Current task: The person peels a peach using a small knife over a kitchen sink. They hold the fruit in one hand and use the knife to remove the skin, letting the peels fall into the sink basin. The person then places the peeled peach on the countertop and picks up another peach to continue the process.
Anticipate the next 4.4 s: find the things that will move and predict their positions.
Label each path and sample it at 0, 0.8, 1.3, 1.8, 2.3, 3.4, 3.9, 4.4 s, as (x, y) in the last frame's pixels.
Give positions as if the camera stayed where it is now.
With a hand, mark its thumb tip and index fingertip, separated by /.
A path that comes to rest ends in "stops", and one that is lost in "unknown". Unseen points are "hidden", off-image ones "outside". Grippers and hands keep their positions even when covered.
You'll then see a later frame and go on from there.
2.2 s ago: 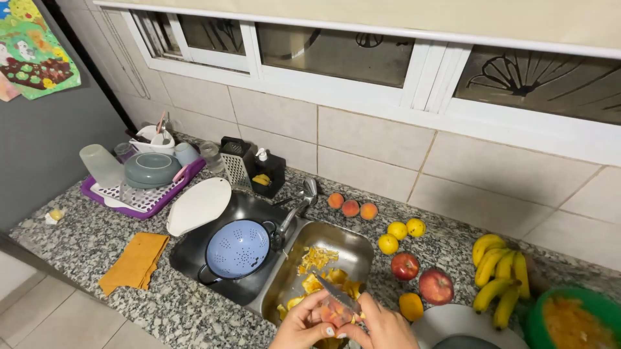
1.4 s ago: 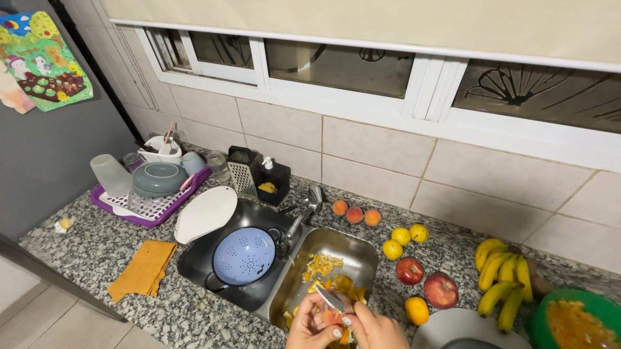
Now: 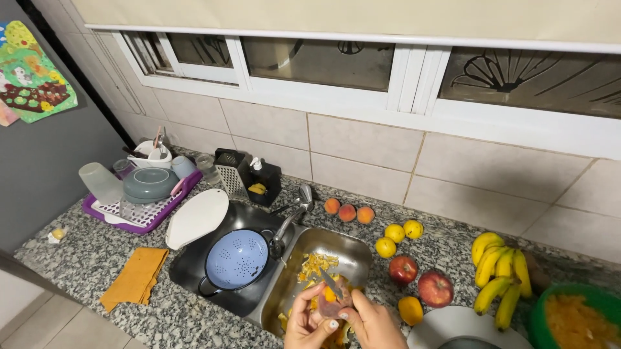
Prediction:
peach: (332, 302) (333, 301) (330, 300) (328, 300) (327, 304) (325, 301) (324, 300) (309, 293)
small serrated knife: (335, 289) (338, 283) (337, 289) (334, 291) (329, 297) (328, 296) (327, 290) (312, 292)
left hand: (340, 322)/(325, 288) (330, 317)/(327, 285) (333, 316)/(325, 287) (335, 314)/(320, 289) (337, 314)/(316, 294) (331, 310)/(321, 289) (330, 314)/(317, 289) (316, 302)/(303, 285)
right hand: (342, 310)/(352, 304) (332, 315)/(344, 298) (339, 311)/(335, 292) (339, 310)/(351, 299) (341, 308)/(353, 304) (333, 317)/(350, 303) (338, 307)/(348, 299) (321, 300)/(318, 304)

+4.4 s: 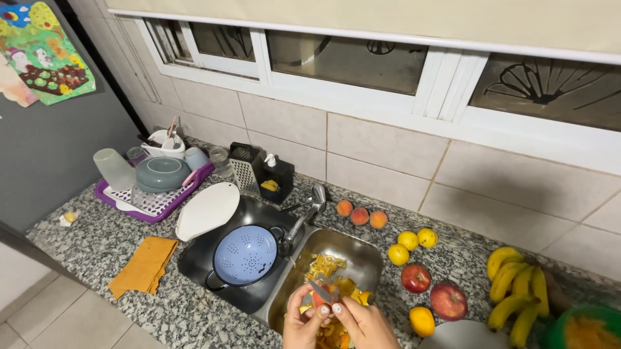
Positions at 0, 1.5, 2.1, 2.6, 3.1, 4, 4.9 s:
left hand: (328, 306)/(315, 287) (327, 308)/(321, 287) (319, 314)/(318, 291) (328, 316)/(313, 298) (329, 318)/(317, 294) (333, 310)/(325, 288) (329, 315)/(322, 287)
right hand: (336, 305)/(332, 308) (326, 318)/(346, 307) (330, 313)/(349, 304) (337, 310)/(350, 307) (340, 300)/(339, 306) (330, 318)/(343, 302) (334, 313)/(350, 306)

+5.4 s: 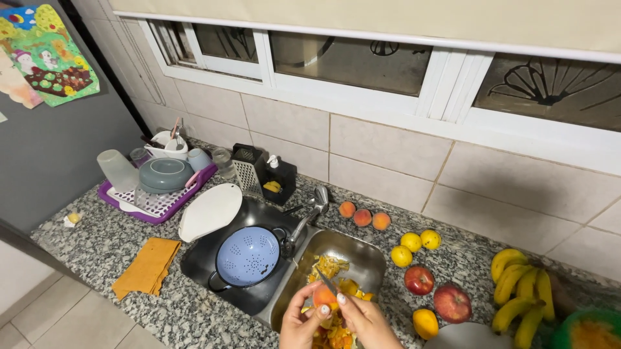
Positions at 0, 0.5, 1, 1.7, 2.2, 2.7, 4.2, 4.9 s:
peach: (325, 299) (324, 297) (330, 313) (329, 311) (323, 308) (328, 307) (311, 295) (320, 304)
small serrated knife: (332, 286) (343, 287) (336, 297) (330, 296) (324, 299) (334, 285) (323, 311) (329, 287)
left hand: (330, 307)/(321, 284) (315, 302)/(319, 281) (324, 323)/(331, 293) (328, 321)/(322, 295) (331, 314)/(327, 299) (321, 314)/(327, 288) (313, 306)/(310, 287) (311, 311)/(319, 286)
right hand: (340, 297)/(324, 292) (350, 281)/(351, 312) (331, 324)/(350, 318) (330, 326)/(354, 312) (338, 313)/(351, 311) (333, 317)/(328, 303) (333, 321)/(341, 315) (325, 318)/(346, 309)

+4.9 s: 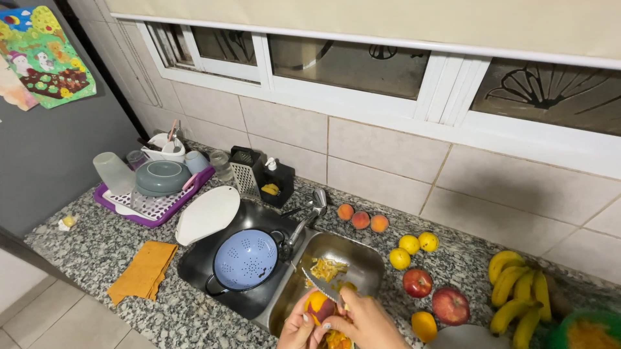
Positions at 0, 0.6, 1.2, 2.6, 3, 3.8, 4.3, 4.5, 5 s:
small serrated knife: (328, 290) (326, 295) (326, 296) (326, 292) (323, 298) (317, 300) (327, 292) stops
left hand: (310, 313)/(318, 289) (315, 313)/(318, 292) (324, 316)/(318, 294) (316, 311)/(307, 286) (321, 311)/(309, 291) (319, 310)/(309, 291) (316, 313)/(315, 289) (319, 311)/(319, 291) (311, 308)/(306, 288)
right hand: (324, 320)/(345, 312) (329, 316)/(348, 314) (331, 315)/(345, 307) (329, 310)/(343, 302) (328, 311)/(343, 307) (328, 310)/(337, 320) (326, 313)/(345, 314) (328, 311)/(346, 310) (330, 301)/(332, 316)

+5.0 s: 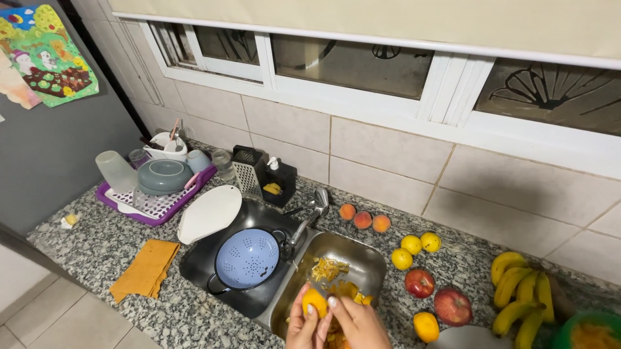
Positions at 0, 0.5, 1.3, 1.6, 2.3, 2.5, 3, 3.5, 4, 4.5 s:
peach: (314, 303) (318, 304) (323, 315) (323, 317) (325, 322) (325, 321) (323, 311) (321, 308) (319, 307) (326, 316)
left hand: (312, 308)/(307, 288) (310, 309)/(312, 287) (315, 325)/(326, 295) (314, 326)/(327, 296) (318, 333)/(326, 301) (319, 332)/(329, 300) (324, 325)/(320, 295) (330, 319)/(320, 292) (312, 312)/(314, 289) (317, 324)/(327, 296)
right hand: (331, 302)/(334, 316) (328, 313)/(337, 312) (326, 323)/(340, 316) (323, 324)/(342, 317) (326, 330)/(325, 321) (327, 328)/(325, 315) (328, 324)/(348, 313) (332, 315)/(347, 308) (330, 313)/(328, 307) (324, 326)/(335, 319)

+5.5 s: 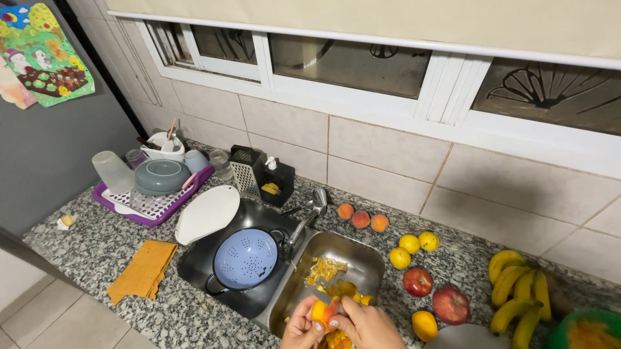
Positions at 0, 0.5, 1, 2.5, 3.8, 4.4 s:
peach: (323, 312) (321, 308) (317, 307) (322, 313) (324, 308) (303, 310)
small serrated knife: (325, 298) (322, 300) (332, 289) (325, 298) (329, 289) (312, 289)
left hand: (322, 324)/(319, 297) (328, 319)/(316, 292) (310, 311)/(311, 289) (321, 323)/(320, 295) (316, 313)/(319, 293) (301, 314)/(296, 304)
right hand: (332, 317)/(346, 313) (332, 316)/(345, 307) (341, 296)/(341, 321) (332, 318)/(348, 315) (328, 320)/(341, 316) (320, 302)/(314, 315)

